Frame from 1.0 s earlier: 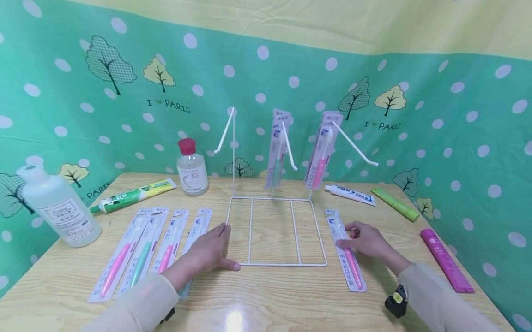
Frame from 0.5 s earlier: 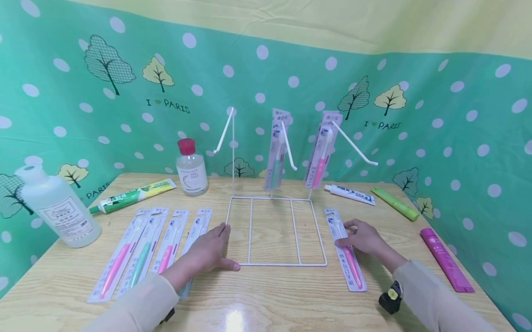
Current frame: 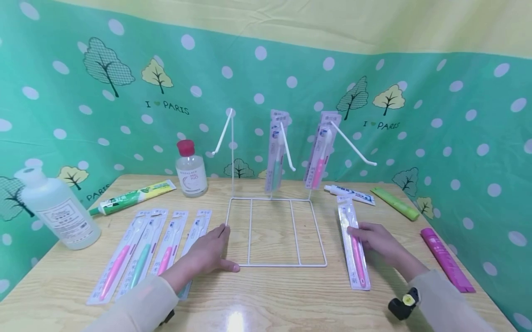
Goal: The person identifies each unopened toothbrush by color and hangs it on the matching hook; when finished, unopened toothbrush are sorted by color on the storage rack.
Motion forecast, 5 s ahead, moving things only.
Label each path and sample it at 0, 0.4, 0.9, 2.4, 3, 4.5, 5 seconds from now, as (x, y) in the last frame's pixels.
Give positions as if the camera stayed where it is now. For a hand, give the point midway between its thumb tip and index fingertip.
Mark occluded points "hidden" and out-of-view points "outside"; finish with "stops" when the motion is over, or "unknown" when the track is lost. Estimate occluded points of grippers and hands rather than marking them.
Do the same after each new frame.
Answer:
packaged pink toothbrush: (354, 241) (363, 234) (377, 217) (339, 180) (327, 163) (325, 155) (325, 155)
right hand: (349, 229) (367, 222) (381, 212) (339, 177) (329, 158) (329, 214) (319, 241)

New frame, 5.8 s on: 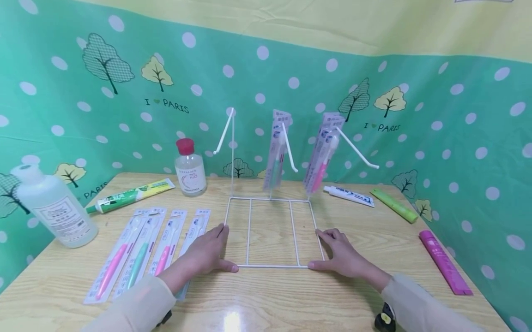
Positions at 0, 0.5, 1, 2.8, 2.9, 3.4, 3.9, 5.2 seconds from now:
packaged pink toothbrush: (117, 255) (117, 255) (117, 255) (115, 246) (116, 241) (162, 213) (242, 212) (355, 208)

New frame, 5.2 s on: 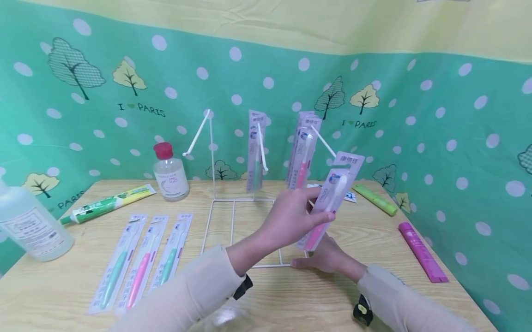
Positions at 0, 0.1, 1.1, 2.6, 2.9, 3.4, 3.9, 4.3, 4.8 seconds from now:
packaged pink toothbrush: (329, 203) (329, 202) (309, 171) (306, 159) stops
packaged green toothbrush: (119, 263) (119, 263) (119, 263) (119, 263) (119, 263) (119, 263) (115, 262) (112, 263) (104, 262)
left hand: (331, 211) (332, 207) (310, 168) (252, 194) (205, 211) (129, 231) (112, 252) (114, 256) (114, 248)

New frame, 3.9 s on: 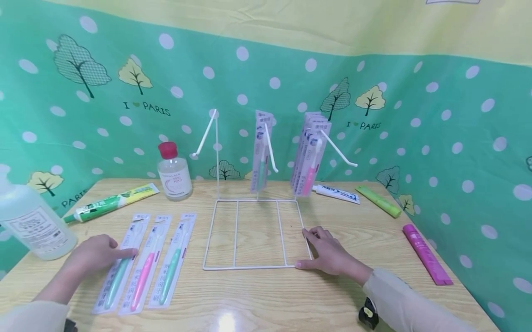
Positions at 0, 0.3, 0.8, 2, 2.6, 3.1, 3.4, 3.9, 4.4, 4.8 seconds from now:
packaged green toothbrush: (123, 262) (120, 263) (113, 262) (209, 223) (258, 221) (266, 214) (268, 212) (266, 188) (263, 167) (261, 162)
left hand: (117, 251) (119, 255) (119, 248) (210, 225) (258, 229) (267, 219) (268, 210) (264, 183) (258, 162) (256, 157)

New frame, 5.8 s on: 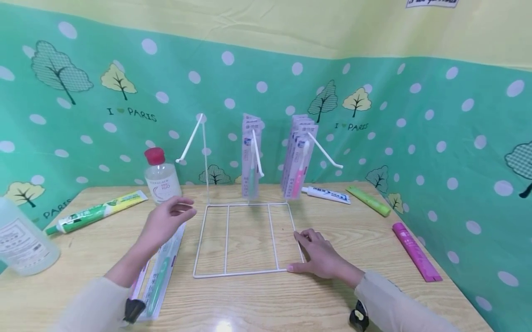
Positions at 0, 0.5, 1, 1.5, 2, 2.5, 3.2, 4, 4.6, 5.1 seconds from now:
packaged pink toothbrush: (140, 278) (140, 278) (131, 273) (131, 274) (128, 262) (156, 242) (242, 231) (325, 211) (319, 202) (311, 185)
left hand: (189, 206) (136, 240) (131, 257) (132, 262) (133, 251) (161, 235) (243, 236) (321, 224) (319, 208) (313, 187)

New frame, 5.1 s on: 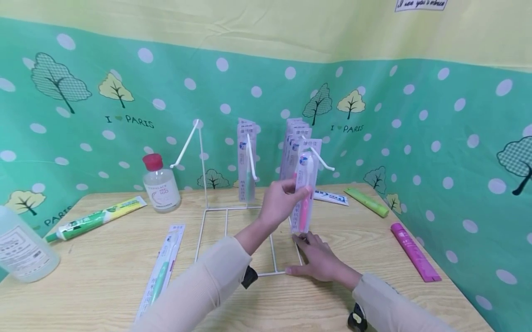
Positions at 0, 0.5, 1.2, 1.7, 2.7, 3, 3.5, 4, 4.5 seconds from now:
packaged pink toothbrush: (305, 186) (300, 176) (297, 171) stops
packaged green toothbrush: (160, 274) (160, 274) (160, 274) (160, 274) (160, 274) (135, 281) (133, 282) (134, 281) (130, 275)
left hand: (308, 188) (301, 179) (296, 179) (267, 201) (153, 254) (158, 260) (159, 262) (159, 261) (158, 251)

